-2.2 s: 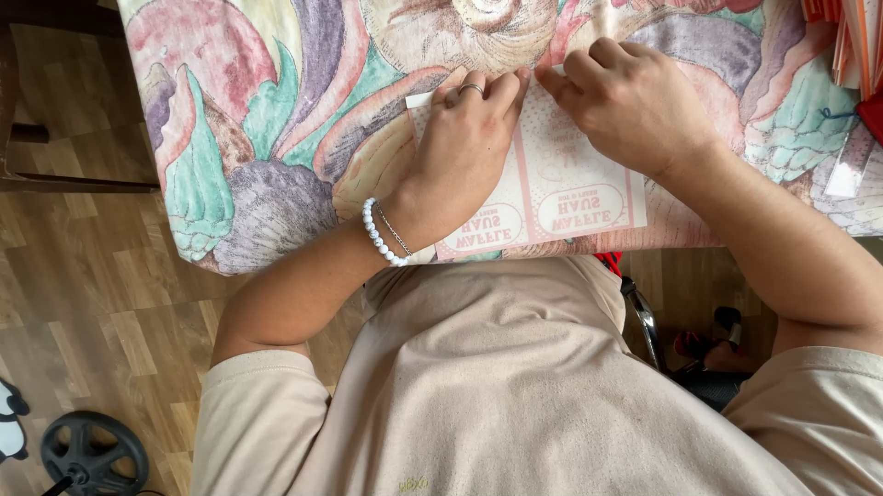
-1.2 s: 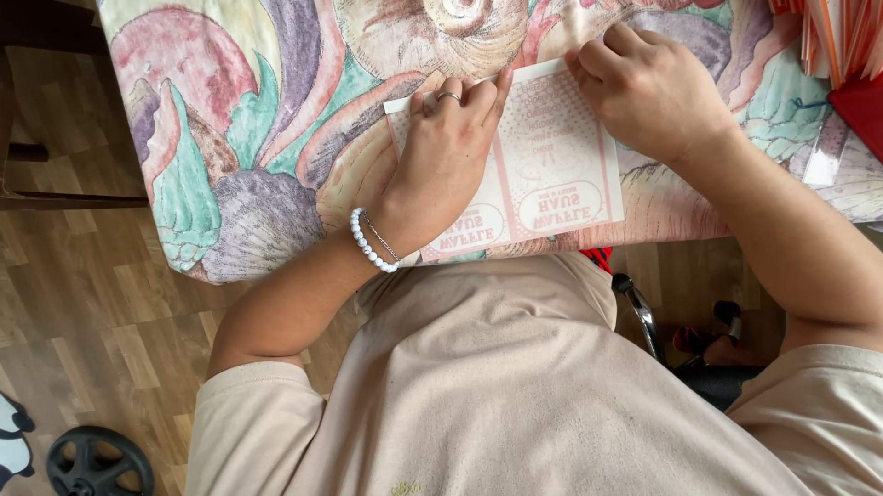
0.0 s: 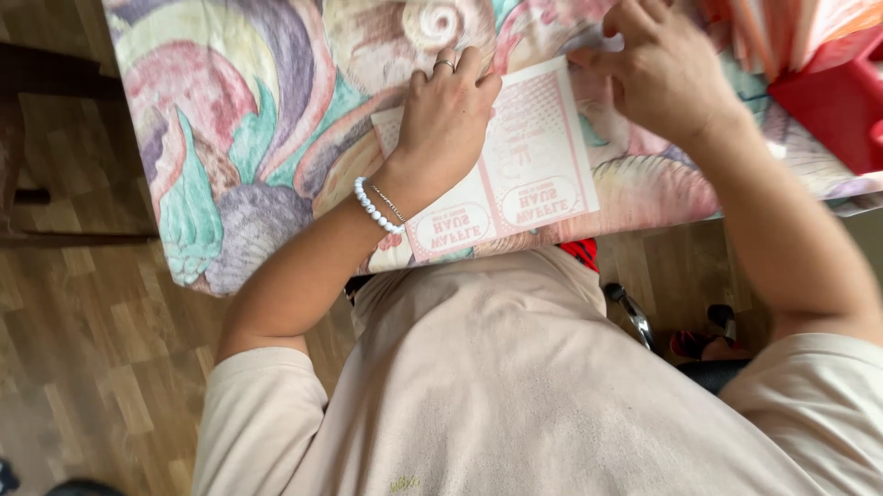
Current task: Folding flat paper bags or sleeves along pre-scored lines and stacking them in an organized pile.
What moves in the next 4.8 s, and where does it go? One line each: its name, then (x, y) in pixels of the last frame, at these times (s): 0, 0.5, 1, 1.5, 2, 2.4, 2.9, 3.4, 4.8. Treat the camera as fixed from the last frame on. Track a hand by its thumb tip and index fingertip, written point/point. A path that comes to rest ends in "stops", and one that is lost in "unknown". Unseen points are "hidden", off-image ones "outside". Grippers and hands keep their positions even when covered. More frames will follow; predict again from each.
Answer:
printed Waffle Haus paper sleeve: (488, 160) (492, 160) (500, 92) (507, 144) (481, 187) (476, 172) (475, 169) (479, 166) (481, 163)
left hand: (483, 105)/(480, 101) (501, 101)/(494, 88) (415, 119)/(400, 82) (381, 151)/(404, 190) (409, 168)/(433, 183) (366, 121)/(357, 95) (374, 100)/(370, 87) (379, 88)/(391, 89) (385, 86)/(390, 92)
right hand: (611, 61)/(573, 53) (635, 121)/(684, 60) (535, 86)/(574, 21) (537, 122)/(583, 76) (402, 105)/(395, 72) (396, 98)/(393, 85) (397, 101)/(380, 87) (494, 60)/(467, 65) (475, 91)/(431, 82)

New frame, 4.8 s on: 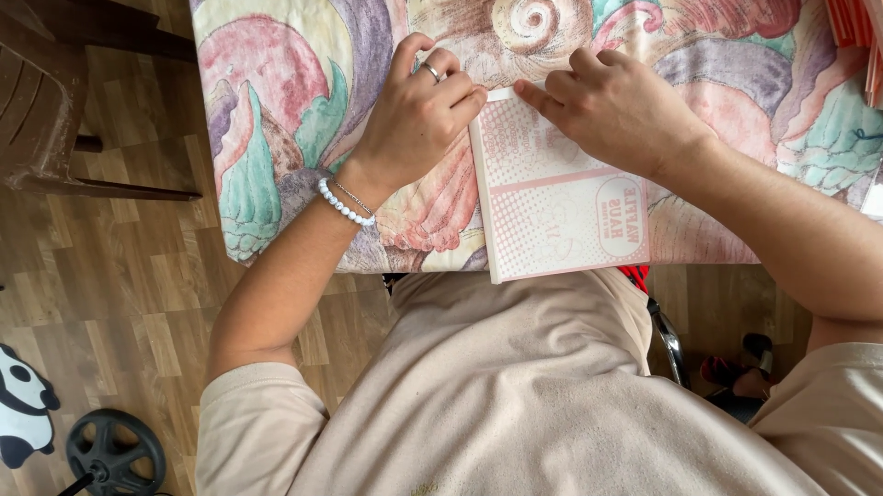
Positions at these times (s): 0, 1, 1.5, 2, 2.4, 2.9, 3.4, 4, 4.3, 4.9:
left hand: (476, 88)/(479, 94) (456, 102)/(486, 79) (462, 142)/(477, 93) (476, 124)/(499, 88) (488, 120)/(531, 73) (505, 119)/(527, 79) (524, 124)/(559, 73) (524, 124)/(559, 71) (532, 124)/(562, 68) (510, 108)/(553, 81)
right hand: (568, 100)/(520, 85) (569, 99)/(521, 83) (561, 91)/(544, 77) (566, 94)/(546, 79) (567, 83)/(561, 75) (579, 77)/(567, 62) (596, 77)/(609, 82) (608, 75)/(614, 94) (599, 80)/(584, 81) (695, 76)/(655, 51)

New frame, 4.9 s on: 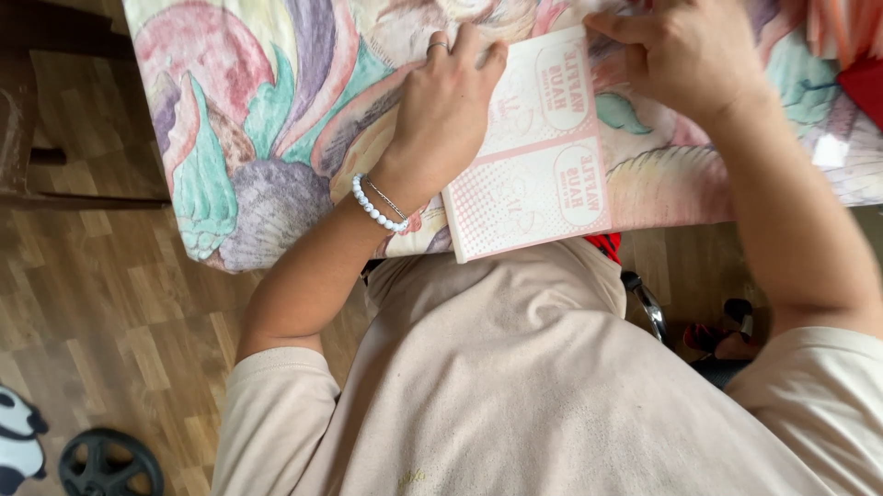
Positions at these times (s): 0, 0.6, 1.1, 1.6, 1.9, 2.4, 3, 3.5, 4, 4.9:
printed Waffle Haus paper sleeve: (517, 146) (530, 145) (561, 122) (557, 138) (554, 159) (532, 210) (564, 180) (556, 223) (497, 228) (484, 251)
left hand: (453, 79)/(493, 48) (523, 89)/(488, 48) (426, 161)/(442, 141) (437, 152)/(441, 139) (437, 149)/(439, 131) (427, 149)/(426, 157) (468, 242)/(468, 107) (496, 200)/(497, 178) (455, 173)/(418, 97) (453, 219)/(446, 199)
right hand: (636, 36)/(595, 12) (557, 131)/(569, 90) (586, 116)/(620, 96) (602, 128)/(641, 106) (608, 138)/(641, 102) (669, 239)/(671, 194) (566, 176)/(626, 42) (628, 175)/(665, 110) (538, 231)/(563, 214) (533, 258)/(549, 229)

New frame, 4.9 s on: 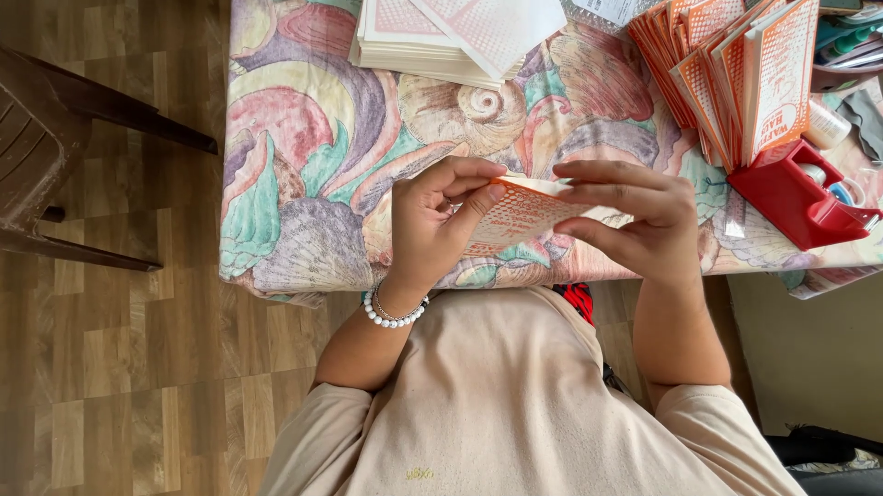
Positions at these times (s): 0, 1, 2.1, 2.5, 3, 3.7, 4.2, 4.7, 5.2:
printed Waffle Haus paper sleeve: (519, 214) (525, 226) (514, 185) (507, 185) (510, 182) (510, 182) (507, 182) (510, 187) (507, 196)
left hand: (500, 187)/(499, 170) (491, 192)/(492, 183) (459, 209)/(461, 179) (466, 224)/(461, 174) (468, 228)/(457, 176) (467, 226)/(460, 172) (464, 230)/(467, 174) (466, 230)/(468, 176) (472, 230)/(473, 164)
right hand: (551, 225)/(563, 199) (570, 198)/(586, 143) (492, 228)/(488, 224) (505, 222)/(485, 224) (472, 189)/(460, 159) (555, 158)/(568, 135) (526, 209)/(512, 168) (540, 150)/(555, 148) (505, 162)/(516, 159)

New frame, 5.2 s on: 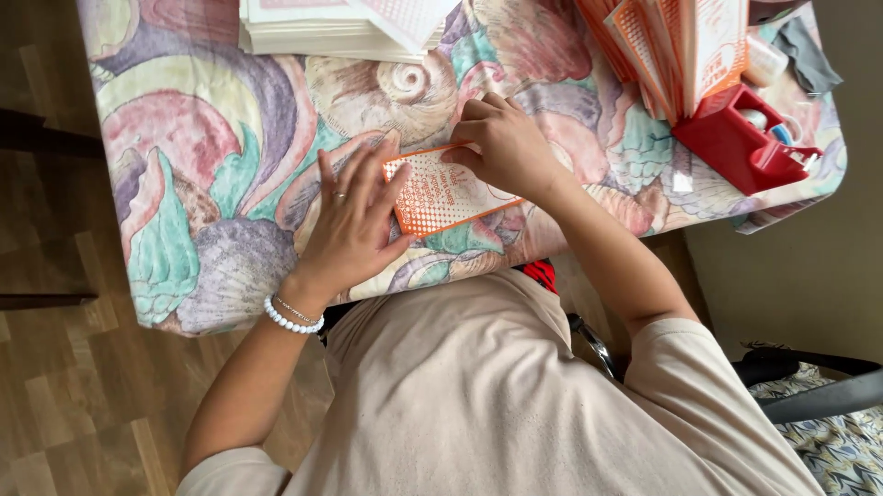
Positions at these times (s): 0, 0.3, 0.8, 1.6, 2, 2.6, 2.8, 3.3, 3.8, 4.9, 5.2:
printed Waffle Haus paper sleeve: (453, 189) (737, 23) (718, 23) stops
bunch of unfolded printed paper sheets: (407, 17) (407, 17) (407, 17) outside outside outside outside outside outside (461, 106) (439, 88)
left hand: (420, 235)/(406, 168) (377, 207)/(330, 141) (356, 186)/(307, 131) (345, 19)/(331, 24) (308, 1)/(321, 14) outside/(337, 16) outside/(343, 5) (359, 4)/outside outside (374, 133)/(372, 150) (329, 114)/(345, 93)
right hand: (444, 153)/(456, 148) outside/(795, 4) outside outside (386, 6)/outside outside outside outside outside (508, 115)/(541, 99) (485, 118)/(511, 82)

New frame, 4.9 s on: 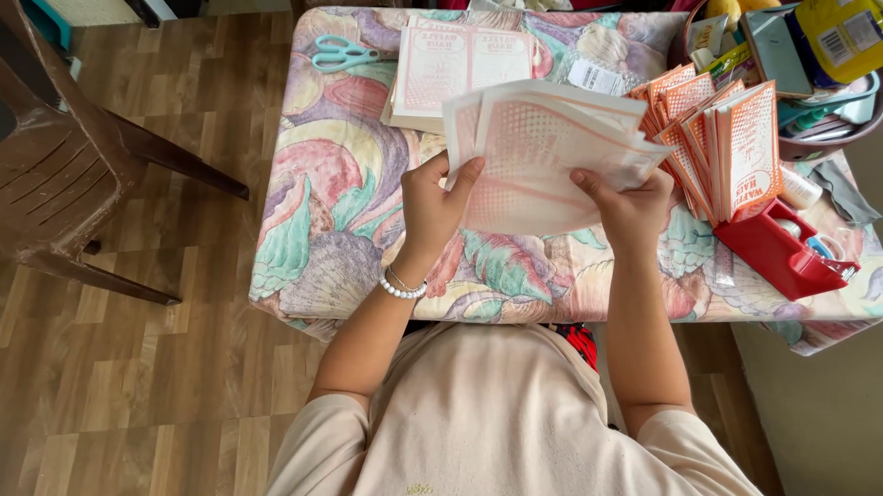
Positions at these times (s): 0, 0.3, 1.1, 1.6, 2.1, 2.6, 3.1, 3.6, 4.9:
bunch of unfolded printed paper sheets: (541, 154) (528, 139) (519, 155) (527, 163) (525, 161) (526, 159) (546, 178) (533, 172) (540, 177)
left hand: (476, 163)/(469, 178) (454, 140)/(466, 132) (464, 158)/(471, 151) (464, 161)/(473, 157) (462, 167)/(474, 165) (462, 169)/(477, 170) (533, 138)/(542, 137) (474, 157)/(466, 126) (469, 169)/(477, 169)
right hand: (573, 174)/(599, 166) (554, 175)/(577, 152) (547, 178)/(569, 168) (539, 188)/(561, 173) (532, 186)/(554, 168) (532, 185)/(560, 158) (559, 159)/(574, 129) (561, 164)/(585, 165) (566, 182)/(586, 178)

